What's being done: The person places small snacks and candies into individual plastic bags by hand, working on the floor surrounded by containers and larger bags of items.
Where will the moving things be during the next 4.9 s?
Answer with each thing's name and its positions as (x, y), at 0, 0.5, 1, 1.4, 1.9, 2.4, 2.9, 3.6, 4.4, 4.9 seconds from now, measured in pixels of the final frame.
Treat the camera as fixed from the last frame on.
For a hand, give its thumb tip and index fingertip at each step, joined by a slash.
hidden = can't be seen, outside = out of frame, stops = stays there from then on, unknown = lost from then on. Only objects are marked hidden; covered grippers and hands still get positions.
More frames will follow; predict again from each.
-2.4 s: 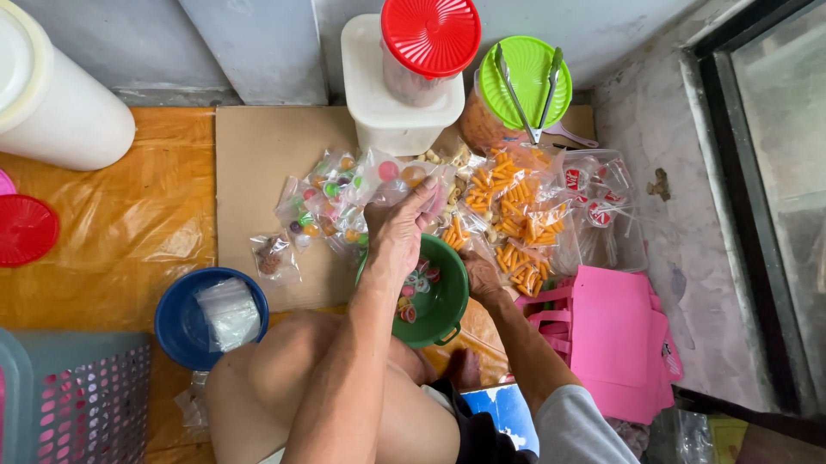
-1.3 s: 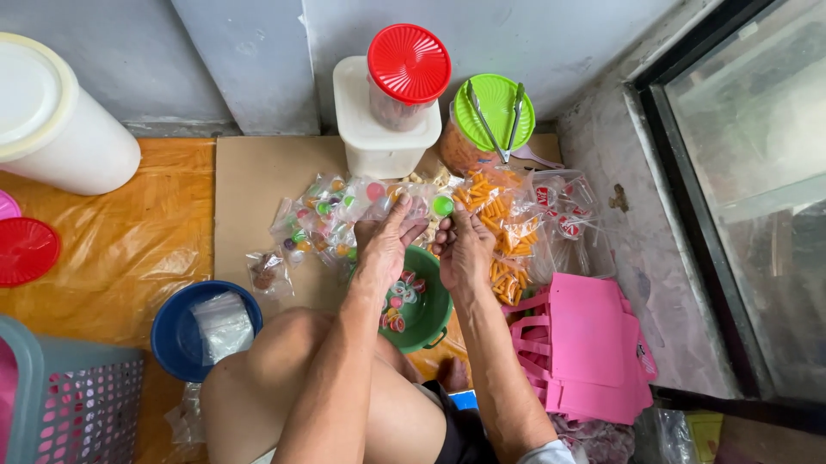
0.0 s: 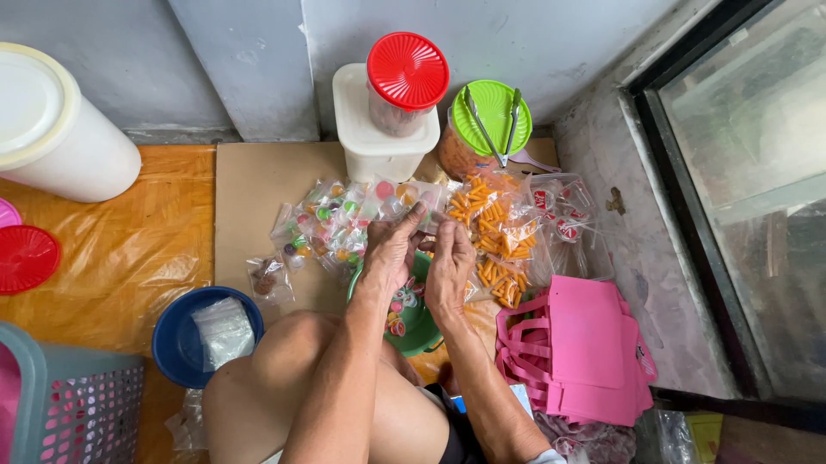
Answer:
clear plastic bag with pink, orange and green jellies: (405, 201) (422, 205) (435, 244) (439, 244) (437, 244) (441, 242) (444, 247) (435, 248) (436, 244) (442, 252)
green jelly cup: hidden (429, 214) (450, 238) (447, 243) (441, 244) (442, 246) (446, 250) (435, 252) (440, 249) (448, 256)
left hand: (425, 207)/(422, 217) (420, 202)/(404, 200) (443, 231)/(436, 231) (453, 229)/(448, 233) (448, 222)/(443, 232) (453, 223)/(449, 233) (454, 231)/(455, 230) (445, 233)/(444, 232) (429, 217)/(436, 222) (438, 222)/(438, 227)
right hand: (448, 219)/(429, 214) (440, 215)/(439, 216) (461, 224)/(462, 226) (472, 226)/(483, 216) (472, 227)/(482, 220) (464, 229)/(484, 220) (465, 232)/(485, 223) (462, 238)/(488, 227) (475, 233)/(493, 234) (464, 227)/(474, 226)

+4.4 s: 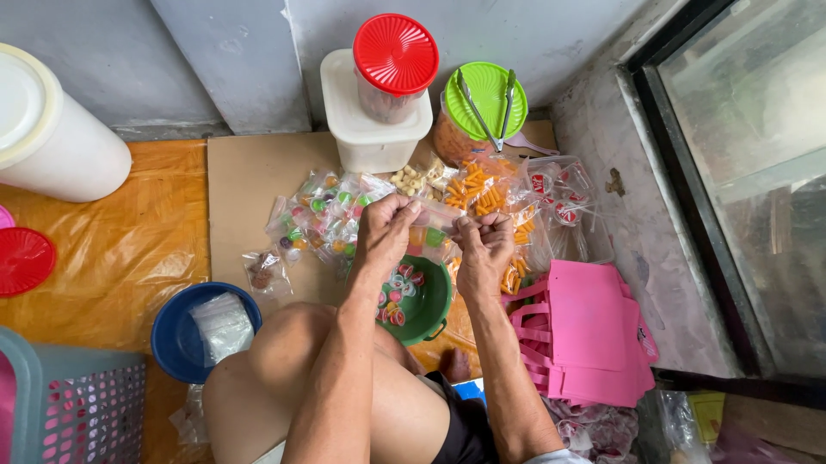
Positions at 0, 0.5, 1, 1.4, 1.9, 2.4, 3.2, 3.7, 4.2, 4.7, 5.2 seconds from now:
clear plastic bag with pink, orange and green jellies: (430, 232) (436, 240) (416, 230) (389, 241) (339, 203) (284, 162) stops
clear plastic bag with orange, white and red jellies: hidden hidden hidden hidden hidden (210, 327) (234, 268) (375, 266) (424, 252) (408, 240) (350, 201)
green jelly cup: (434, 237) (442, 244) (424, 230) (397, 243) (347, 203) (293, 161) stops
left hand: (416, 204)/(424, 209) (426, 209)/(427, 214) (406, 192)/(405, 199) (313, 174)/(333, 172) (160, 243)/(167, 242) (214, 326)/(172, 323) (206, 290)/(173, 244) (343, 256)/(326, 220) (416, 252)/(407, 241) (399, 240)/(396, 234) (364, 194)/(365, 203)
right hand: (465, 220)/(483, 220) (453, 213)/(464, 213) (419, 237)/(424, 215) (386, 239)/(397, 232) (373, 283)/(379, 270) (404, 316)/(404, 310) (346, 255)/(317, 282) (405, 261)/(405, 271) (397, 266)/(412, 272) (416, 246)/(423, 238) (382, 246)/(387, 245)

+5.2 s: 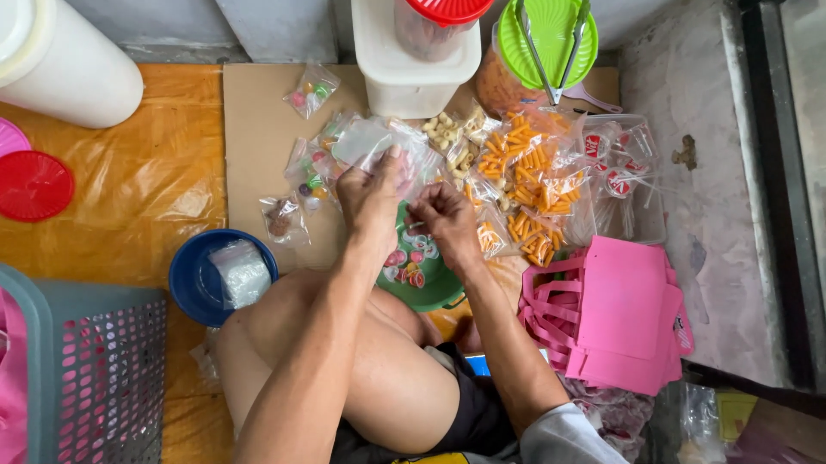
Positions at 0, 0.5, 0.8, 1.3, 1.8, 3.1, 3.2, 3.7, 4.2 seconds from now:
clear plastic bag with orange, white and red jellies: (381, 153) (365, 155) (376, 150) (381, 148) (379, 148) (411, 135) (422, 142) (413, 156) (412, 161)
orange jelly cup: hidden hidden (449, 194) hidden hidden (399, 119) (398, 127) (393, 138) (392, 141)
white jelly cup: hidden hidden hidden hidden hidden (415, 144) (422, 135) (408, 161) (402, 168)
left hand: (397, 147)/(397, 156) (375, 144)/(372, 165) (381, 140)/(380, 164) (413, 148)/(392, 161) (400, 136)/(392, 152) (419, 145)/(430, 161) (420, 149)/(423, 155) (383, 136)/(385, 129) (382, 139)/(389, 129)
right hand: (412, 203)/(417, 202) (403, 268)/(415, 260) (449, 206)/(468, 191) (423, 193)/(420, 178) (433, 262)/(434, 253) (414, 185)/(421, 160) (422, 176)/(426, 161) (423, 177)/(426, 160) (420, 189)/(414, 181)

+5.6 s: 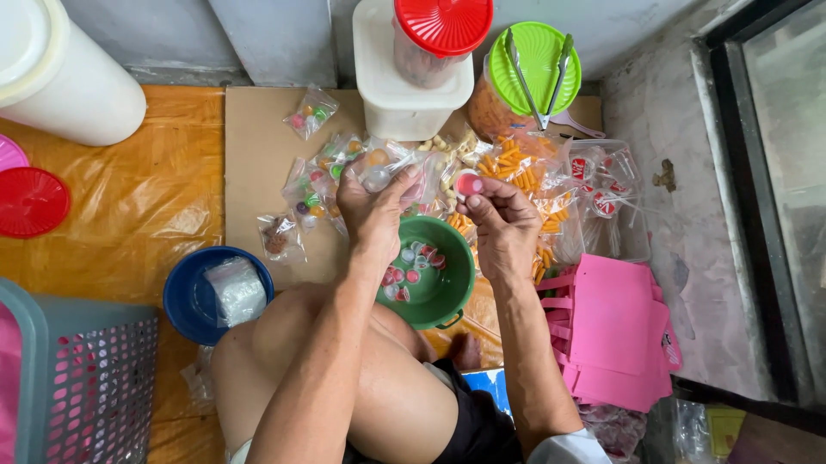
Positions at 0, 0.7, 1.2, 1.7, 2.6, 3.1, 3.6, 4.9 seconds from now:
clear plastic bag with orange, white and red jellies: (391, 169) (399, 170) (392, 166) (388, 164) (399, 165) (405, 167) (402, 170) (463, 214)
red jelly cup: (469, 184) (408, 170) (405, 163) (399, 159) (413, 164) (417, 167) (410, 166) hidden
dark pink jelly cup: hidden hidden hidden hidden (467, 192) (443, 178) (418, 187) (466, 228)
left hand: (418, 166)/(377, 156) (440, 178)/(383, 150) (429, 170)/(367, 143) (417, 158)/(364, 141) (432, 167)/(374, 138) (433, 171)/(381, 137) (422, 164)/(382, 140) (463, 197)/(454, 202)
right hand: (472, 197)/(481, 182) (431, 185)/(423, 175) (413, 281)/(413, 273) (424, 270)/(425, 261) (457, 203)/(474, 179) (438, 188)/(458, 171) (414, 201)/(430, 176) (495, 202)/(516, 193)

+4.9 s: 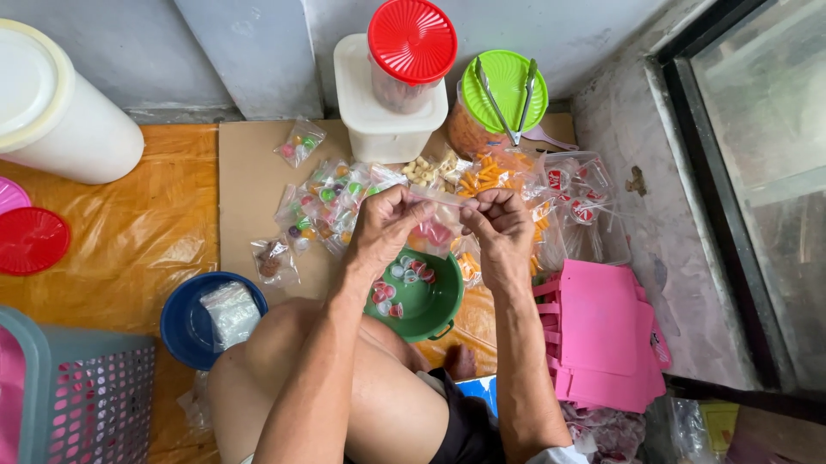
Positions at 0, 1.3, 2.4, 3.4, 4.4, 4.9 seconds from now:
clear plastic bag with orange, white and red jellies: (435, 222) (441, 230) (430, 231) (417, 219) (382, 190) hidden
dark pink jelly cup: (439, 235) (442, 243) (425, 244) (416, 241) hidden hidden
left hand: (433, 206)/(426, 211) (449, 219)/(447, 204) (433, 211)/(417, 199) (414, 205)/(401, 210) (366, 179)/(351, 178) (389, 167)/(380, 166)
right hand: (463, 209)/(482, 199) (453, 216)/(469, 202) (441, 228)/(457, 207) (436, 232)/(450, 223) (388, 203)/(395, 198) (282, 176)/(279, 153)

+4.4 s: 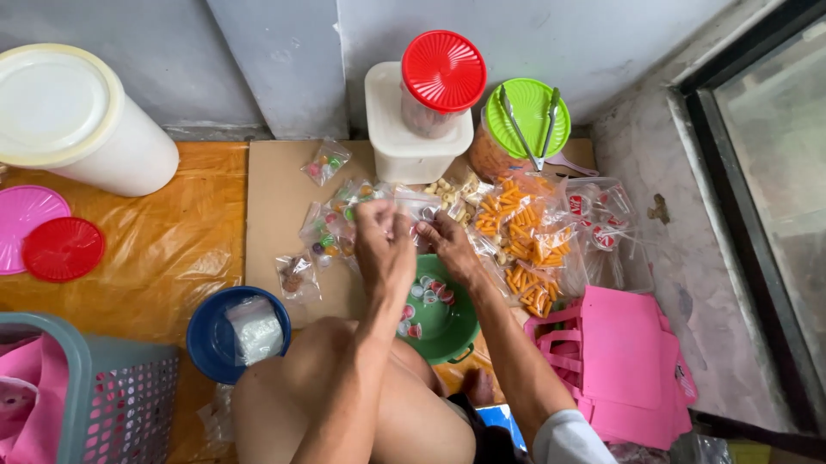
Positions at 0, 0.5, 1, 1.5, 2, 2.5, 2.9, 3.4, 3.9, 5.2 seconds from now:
empty clear plastic bag: hidden hidden hidden hidden (226, 328) (244, 326) (232, 324) (324, 270) (439, 235) (383, 232)
left hand: (405, 206)/(390, 204) (437, 198)/(427, 196) (413, 188)/(398, 183) (429, 224)/(409, 216) (196, 310)/(178, 313) (231, 318)/(217, 317) (199, 324)/(191, 313) (301, 270)/(300, 218) (452, 270)/(445, 249) (392, 220)/(390, 231)
right hand: (418, 227)/(424, 223) (312, 197)/(310, 176) (307, 168)/(311, 163) (381, 231)/(386, 215) (425, 332)/(418, 300) (382, 375)/(399, 299) (352, 373)/(369, 298) (333, 283)/(335, 263) (459, 254)/(468, 275) (410, 302)/(408, 299)

